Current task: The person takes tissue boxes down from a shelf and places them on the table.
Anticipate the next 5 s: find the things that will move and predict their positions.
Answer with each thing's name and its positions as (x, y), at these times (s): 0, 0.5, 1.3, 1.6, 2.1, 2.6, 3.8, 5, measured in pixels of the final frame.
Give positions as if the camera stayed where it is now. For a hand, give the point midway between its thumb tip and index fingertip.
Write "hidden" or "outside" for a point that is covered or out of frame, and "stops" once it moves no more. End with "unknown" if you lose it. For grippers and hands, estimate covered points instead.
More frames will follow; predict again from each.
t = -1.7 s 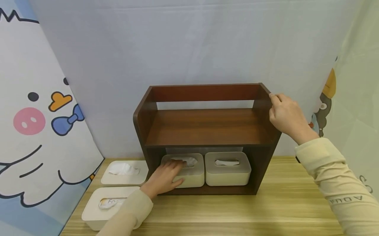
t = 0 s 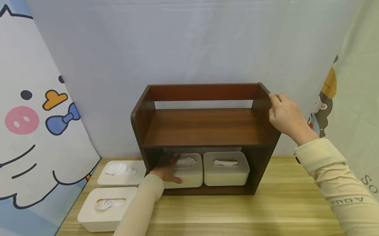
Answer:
cream tissue box: (181, 170) (181, 170) (181, 171) (181, 173) (181, 177) (181, 187) (178, 209) (177, 210)
left hand: (179, 165) (179, 165) (180, 166) (180, 169) (180, 173) (180, 183) (177, 204) (183, 193)

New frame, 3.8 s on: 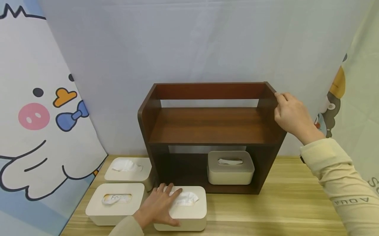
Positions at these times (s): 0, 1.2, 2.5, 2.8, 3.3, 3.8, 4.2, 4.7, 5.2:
left hand: (180, 201) (185, 190) (210, 158) (214, 157) (218, 157) (221, 161) (220, 163) (220, 164) (223, 166)

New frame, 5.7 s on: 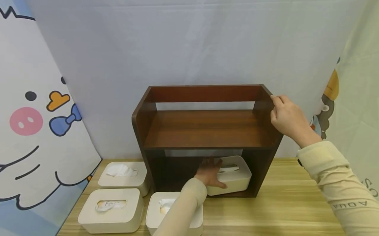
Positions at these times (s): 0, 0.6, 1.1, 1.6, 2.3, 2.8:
cream tissue box: (228, 174) (229, 180) (232, 189) (239, 202) (241, 208) (241, 210)
left hand: (220, 170) (222, 176) (225, 184) (231, 197) (232, 204) (231, 206)

